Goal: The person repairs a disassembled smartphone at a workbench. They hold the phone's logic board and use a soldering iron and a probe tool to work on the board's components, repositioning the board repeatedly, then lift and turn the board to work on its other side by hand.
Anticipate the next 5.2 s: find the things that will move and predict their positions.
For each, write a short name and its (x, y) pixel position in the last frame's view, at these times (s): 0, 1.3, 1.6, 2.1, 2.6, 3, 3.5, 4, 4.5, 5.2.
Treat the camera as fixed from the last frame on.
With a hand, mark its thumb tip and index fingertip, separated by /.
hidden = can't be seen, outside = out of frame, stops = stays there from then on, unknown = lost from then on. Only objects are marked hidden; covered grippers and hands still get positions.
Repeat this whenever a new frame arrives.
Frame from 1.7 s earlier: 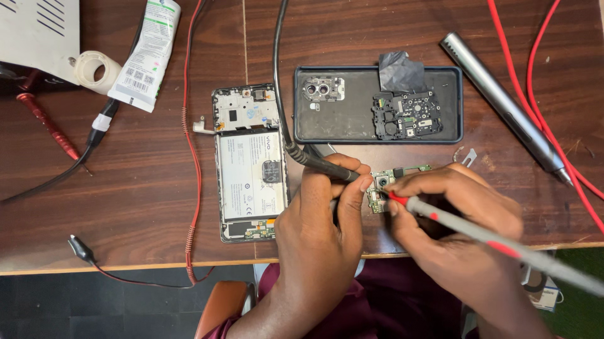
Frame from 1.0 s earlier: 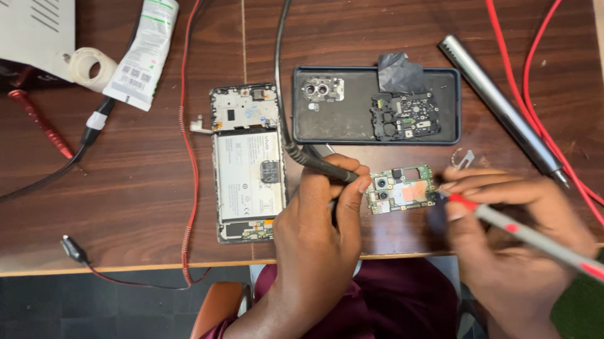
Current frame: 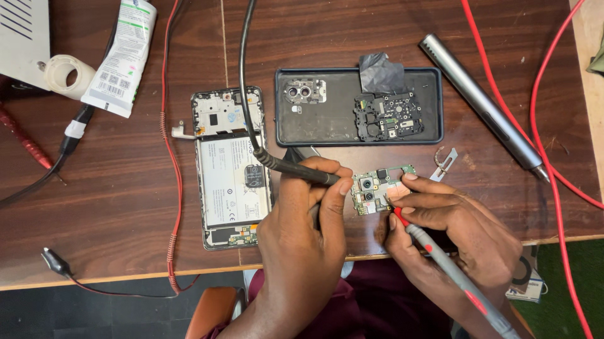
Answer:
black multimeter probe: (302, 171) (303, 174) (312, 172) (314, 171) (313, 172) (315, 172) (317, 171) (318, 174) (308, 174) (305, 149)
left hand: (341, 184)/(328, 174) (341, 193)/(328, 176) (346, 194)/(333, 178) (346, 196)/(335, 179) (343, 195)/(334, 179) (345, 195)/(335, 177) (348, 196)/(337, 181) (351, 196)/(338, 186) (343, 192)/(330, 178) (347, 164)/(330, 156)

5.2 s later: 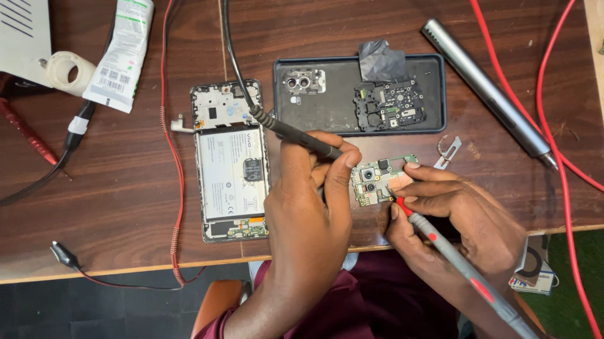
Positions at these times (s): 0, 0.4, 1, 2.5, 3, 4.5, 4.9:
black multimeter probe: (306, 140) (307, 142) (320, 125) (315, 160) (312, 158) (358, 152) (351, 151)
left hand: (348, 154)/(331, 147) (346, 156)/(330, 148) (359, 149)/(342, 137) (353, 178)/(336, 166) (355, 176)/(337, 166) (391, 170)/(380, 158) (387, 171)/(373, 156)

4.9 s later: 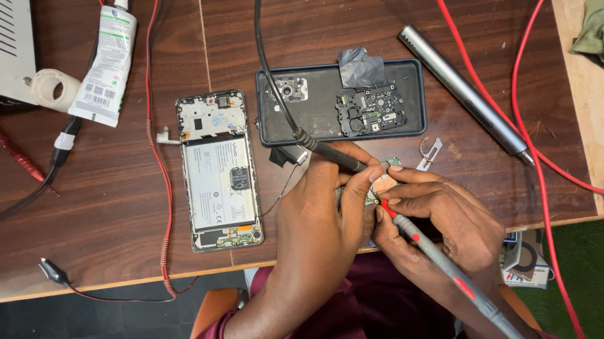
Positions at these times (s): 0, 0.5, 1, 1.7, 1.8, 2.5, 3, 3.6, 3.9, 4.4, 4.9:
black multimeter probe: (336, 156) (338, 156) (349, 173) (327, 185) (329, 191) (331, 200) stops
red and grey multimeter probe: (434, 254) (435, 253) (434, 254) (433, 256) (434, 257) (483, 217) (478, 217) (478, 218) (477, 218) (475, 217) (485, 217)
left hand: (371, 174)/(358, 160) (370, 175)/(361, 162) (372, 187)/(372, 178) (362, 192)/(353, 185) (364, 195)/(357, 190) stops
right hand: (374, 208)/(397, 205) (375, 207)/(396, 203) (375, 207)/(395, 205) (376, 209)/(397, 208) (383, 209)/(404, 207) (413, 181)/(432, 175) (409, 180)/(427, 173) (407, 180)/(428, 173) (405, 181)/(425, 174) (404, 180)/(424, 173) (410, 181)/(430, 175)

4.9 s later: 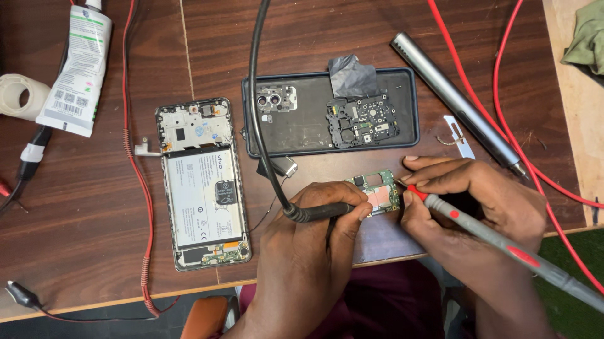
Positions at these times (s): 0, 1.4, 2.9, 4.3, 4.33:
black multimeter probe: (325, 211) (310, 212) (313, 233) (324, 239) (324, 239)
red and grey multimeter probe: (479, 230) (486, 241) (477, 241) (470, 245) (471, 245)
green phone logic board: (368, 195) (350, 197) stops
left hand: (360, 209)/(352, 203) (364, 207)/(356, 198) (359, 227)/(354, 212) (368, 231)/(361, 213) (368, 231)/(361, 214)
right hand: (404, 191)/(424, 185) (406, 205)/(427, 201) (393, 216)/(409, 205) (388, 219)/(407, 208) (388, 218)/(408, 208)

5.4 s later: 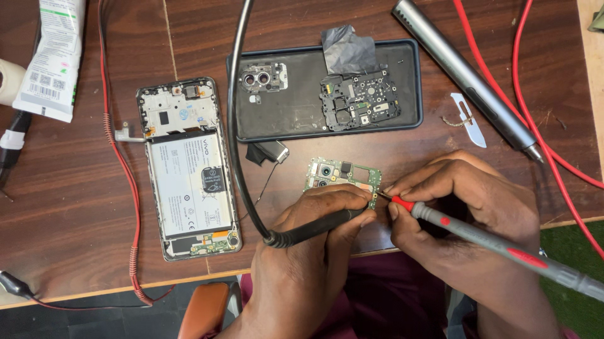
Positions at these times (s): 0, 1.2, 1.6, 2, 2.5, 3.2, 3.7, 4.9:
left hand: (366, 217)/(356, 198) (362, 216)/(357, 204) (366, 222)/(359, 207) (366, 221)/(362, 206) (362, 223)/(360, 209) (353, 226)/(357, 207) (356, 227)/(359, 211) (357, 226)/(362, 210)

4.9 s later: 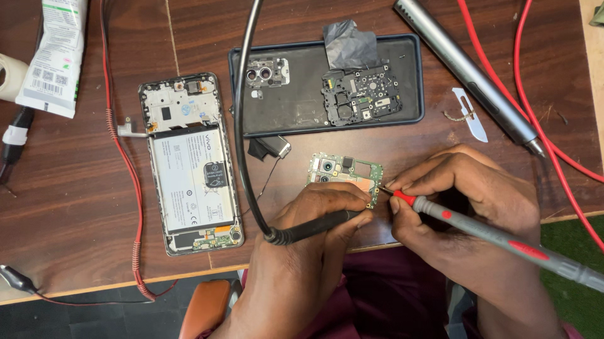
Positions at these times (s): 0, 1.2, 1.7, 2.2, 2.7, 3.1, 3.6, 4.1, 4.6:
black multimeter probe: (318, 225) (326, 217) (333, 188) (327, 175) (325, 176) (324, 177) (309, 191) (305, 190) (311, 183)
red and grey multimeter probe: (476, 229) (474, 228) (476, 221) (494, 208) (507, 163) (498, 173) (493, 187) (497, 195) (474, 200)
green phone logic board: (345, 179) (343, 176) (344, 164) (345, 156) (344, 157) (345, 156) (342, 164) stops
left hand: (358, 223)/(362, 207) (358, 214)/(355, 201) (364, 193)/(359, 181) (364, 183)/(354, 171) (364, 184)/(354, 171) (363, 184)/(356, 174) (358, 193)/(352, 182) (359, 189)/(352, 179) (359, 185)/(352, 176)
right hand: (391, 199)/(412, 192) (394, 201)/(411, 195) (396, 194)/(410, 192) (402, 191)/(415, 183) (432, 172)/(419, 171) (414, 169)/(411, 155) (406, 186)/(406, 173) (403, 187)/(412, 172) (396, 181)/(403, 169)

